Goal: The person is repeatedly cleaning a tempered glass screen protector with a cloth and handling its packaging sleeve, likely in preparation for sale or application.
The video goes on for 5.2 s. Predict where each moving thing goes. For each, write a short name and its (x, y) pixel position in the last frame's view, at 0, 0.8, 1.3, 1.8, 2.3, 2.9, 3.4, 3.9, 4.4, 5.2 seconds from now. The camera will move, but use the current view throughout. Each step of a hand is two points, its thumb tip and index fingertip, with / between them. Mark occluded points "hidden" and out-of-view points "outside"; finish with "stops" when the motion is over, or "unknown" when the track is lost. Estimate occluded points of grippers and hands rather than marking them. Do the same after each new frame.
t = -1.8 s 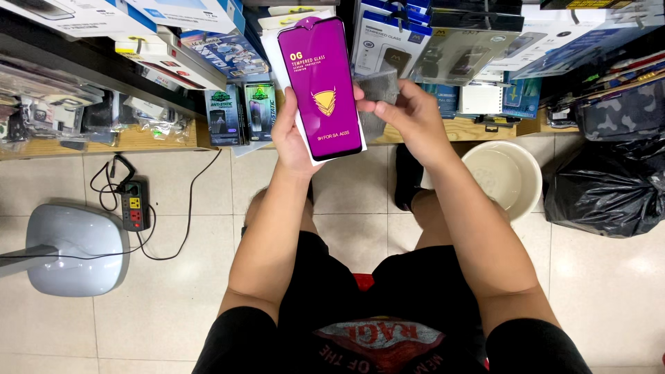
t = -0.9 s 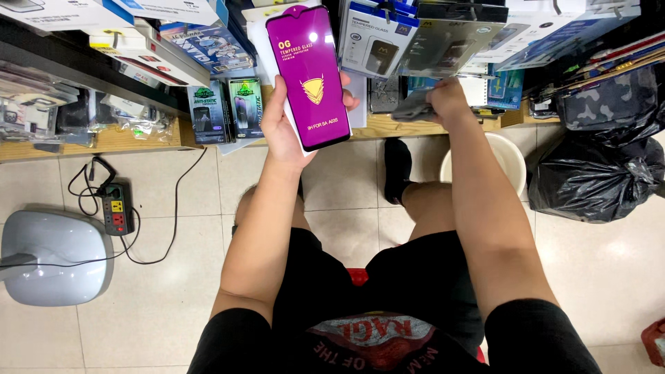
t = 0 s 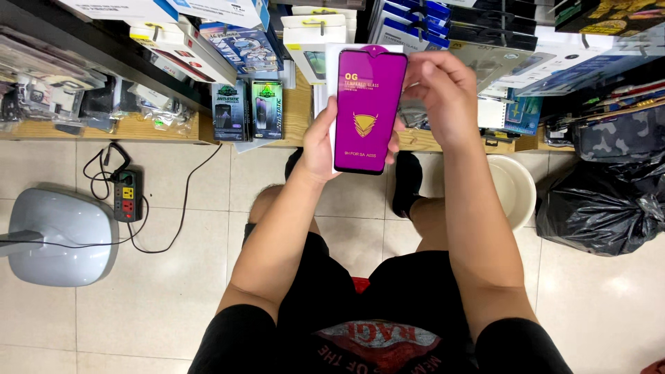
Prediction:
purple tempered glass screen protector: (367, 112) (410, 149) (534, 99) (556, 112) (527, 113) (514, 118) (461, 93) (456, 95) hidden hidden
white paper sleeve: (332, 88) (374, 131) (398, 147) (410, 169) (400, 167) (400, 187) (408, 176) (415, 179) (393, 159) (373, 89)
left hand: (336, 98)/(393, 103) (377, 127)/(430, 153) (396, 139)/(391, 142) (403, 170)/(384, 165) (401, 156)/(398, 162) (410, 184)/(399, 181) (403, 142)/(390, 160) (397, 134)/(456, 144) (366, 107)/(427, 119) (352, 87)/(331, 80)
right hand: (422, 66)/(410, 60) (457, 136)/(421, 86) (655, 76)/(562, 27) outside/(574, 54) (643, 85)/(557, 30) (632, 85)/(552, 41) (542, 56)/(489, 30) (525, 58)/(472, 39) (443, 99)/(398, 104) (409, 87)/(421, 86)

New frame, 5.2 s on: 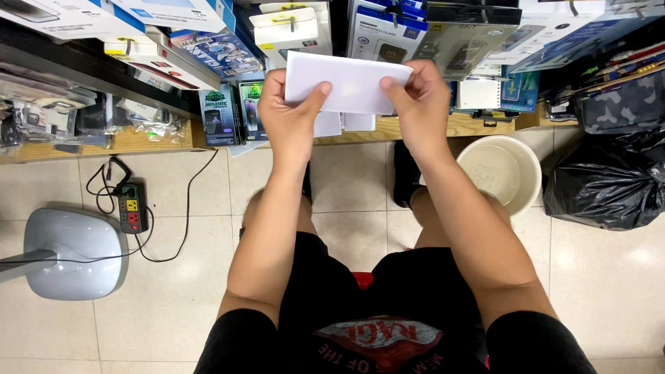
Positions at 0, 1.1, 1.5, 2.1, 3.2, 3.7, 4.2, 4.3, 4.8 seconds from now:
left hand: (326, 85)/(303, 80) (315, 83)/(306, 72) (312, 81)/(305, 75) (322, 86)/(301, 61) (319, 84)/(296, 54) (319, 84)/(309, 72) stops
right hand: (385, 79)/(397, 77) (393, 81)/(398, 70) (390, 80)/(393, 73) (417, 79)/(412, 52) (390, 82)/(400, 63) (392, 79)/(399, 77) (404, 82)/(401, 75) stops

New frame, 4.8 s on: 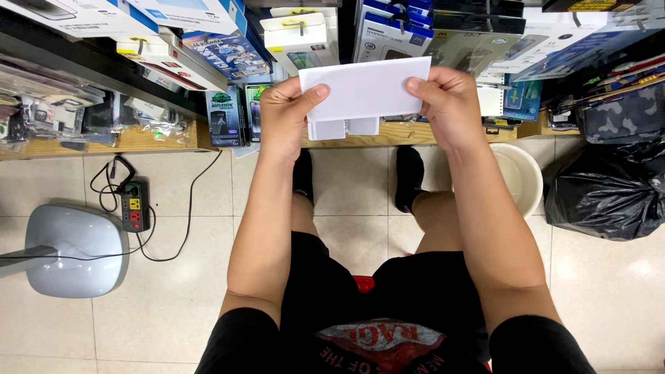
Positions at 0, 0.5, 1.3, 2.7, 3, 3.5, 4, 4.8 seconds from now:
white paper sleeve: (364, 89) (326, 98) (330, 119) (324, 111) stops
white paper sleeve: (364, 127) (364, 127) (364, 127) (364, 127) (364, 127) (351, 103) (359, 114) (311, 130)
left hand: (326, 90)/(321, 74) (306, 80)/(293, 56) (285, 82)/(274, 66) (289, 86)/(286, 73) (291, 84)/(288, 72) (293, 87)/(291, 73) (298, 87)/(297, 72) (319, 156)/(321, 153)
right hand: (410, 83)/(409, 81) (353, 127)/(352, 127) (340, 130)/(343, 127) (330, 111)/(344, 115) (336, 104)/(349, 115) (363, 121)/(373, 133) (383, 136)/(384, 135) (368, 126)/(361, 131)

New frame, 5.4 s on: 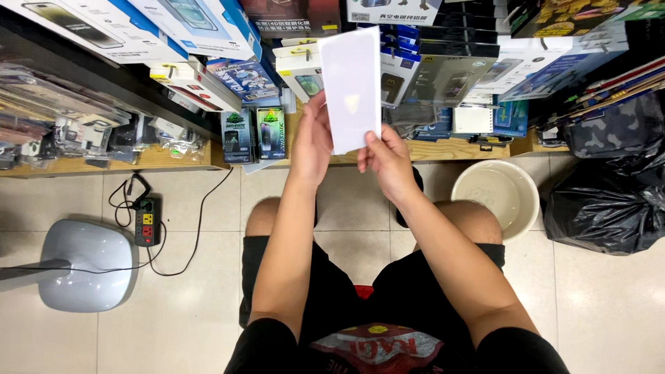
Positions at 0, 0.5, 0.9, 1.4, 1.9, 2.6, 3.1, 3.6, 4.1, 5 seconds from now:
gray cleaning cloth: (414, 116) (414, 116) (414, 116) (414, 116) (414, 116) (414, 116) (414, 116) (414, 116) (398, 125) (400, 127)
white paper sleeve: (351, 91) (338, 123) (336, 126) (383, 165) (399, 199) (374, 212) (358, 160) (325, 145) (320, 126) (318, 124)
purple tempered glass screen protector: hidden hidden (331, 67) (398, 111) (463, 109) (389, 155) (382, 159) (345, 132) (341, 123) (342, 123)
left hand: (306, 105)/(332, 91) (306, 98)/(363, 107) (300, 102)/(365, 111) (360, 130)/(409, 155) (396, 178)/(433, 190) (363, 139)/(411, 151) (359, 131)/(405, 142) (316, 112)/(366, 112) (316, 105)/(361, 105) (318, 104)/(359, 105)
right hand: (369, 133)/(365, 137) (344, 168)/(344, 168) (342, 172)/(343, 174) (445, 121)/(390, 91) (528, 81)/(498, 58) (427, 105)/(394, 97) (419, 107)/(384, 103) (488, 85)/(472, 91) (395, 131)/(403, 118) (418, 117)/(413, 117)

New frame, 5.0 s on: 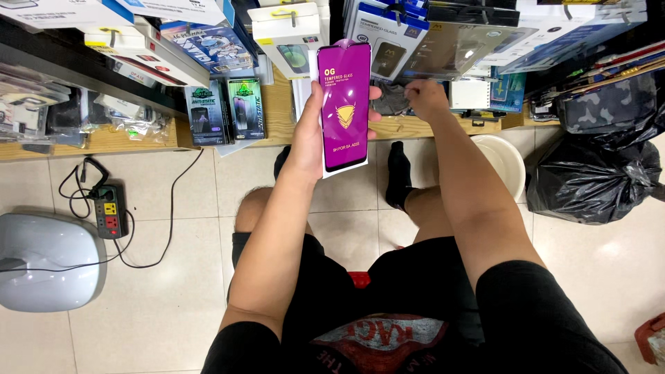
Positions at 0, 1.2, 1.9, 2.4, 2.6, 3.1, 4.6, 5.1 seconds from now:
gray cleaning cloth: (393, 100) (401, 93) (398, 96) (381, 108) (387, 122) (386, 128) (418, 88) (405, 137)
white paper sleeve: (317, 109) (312, 103) (293, 104) (302, 109) (314, 110) (317, 141) (320, 123) (330, 127)
purple tempered glass screen protector: (345, 106) (340, 102) (320, 102) (330, 107) (339, 112) (335, 110) (349, 121) (358, 125)
left hand: (316, 83)/(364, 82) (309, 76)/(361, 78) (293, 79)/(339, 75) (300, 84)/(346, 73) (314, 88)/(358, 84) (301, 81)/(347, 77) (317, 90)/(371, 91) (329, 89)/(380, 90)
right hand: (412, 88)/(407, 88) (401, 115)/(397, 98) (415, 80)/(413, 75) (373, 99)/(392, 86) (387, 98)/(395, 92) (362, 114)/(363, 112) (419, 71)/(425, 67) (420, 75)/(404, 66)

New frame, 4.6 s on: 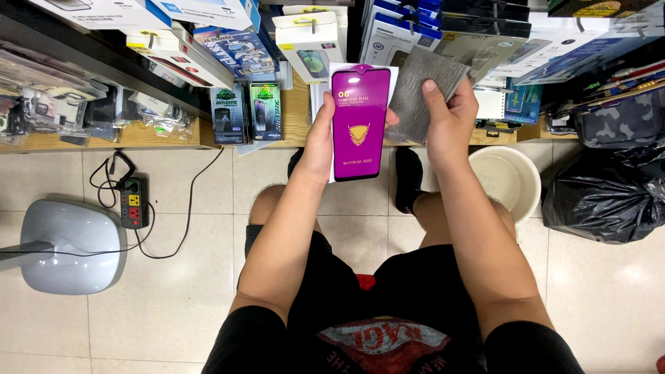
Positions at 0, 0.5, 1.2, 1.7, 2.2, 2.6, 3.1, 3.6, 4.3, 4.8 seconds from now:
gray cleaning cloth: (422, 93) (405, 137) hidden hidden (367, 98) (366, 99) (357, 89) (349, 88) (352, 92) (345, 97)
white paper sleeve: (332, 125) (341, 129) (345, 141) (348, 142) (318, 144) (312, 139) (311, 146) (318, 147) (330, 151) (329, 140)
purple tempered glass screen protector: (359, 124) (367, 127) (371, 136) (373, 136) (330, 107) (324, 105) (318, 104) (315, 106) (316, 106) (327, 105)
left hand: (330, 94)/(381, 96) (341, 93)/(389, 96) (344, 97)/(394, 101) (352, 96)/(392, 105) (303, 80)/(342, 75) (293, 78)/(330, 63) (284, 84)/(318, 63) (276, 93)/(312, 70) (276, 94)/(306, 70) (288, 80)/(318, 76)
right hand: (428, 80)/(434, 76) (429, 84)/(415, 76) (423, 119)/(416, 79) (412, 125)/(405, 75) (373, 181)/(355, 133) (356, 164)/(355, 144) (355, 160)/(358, 137) (332, 175)/(332, 145) (359, 157)/(359, 121) (351, 185)/(340, 148)

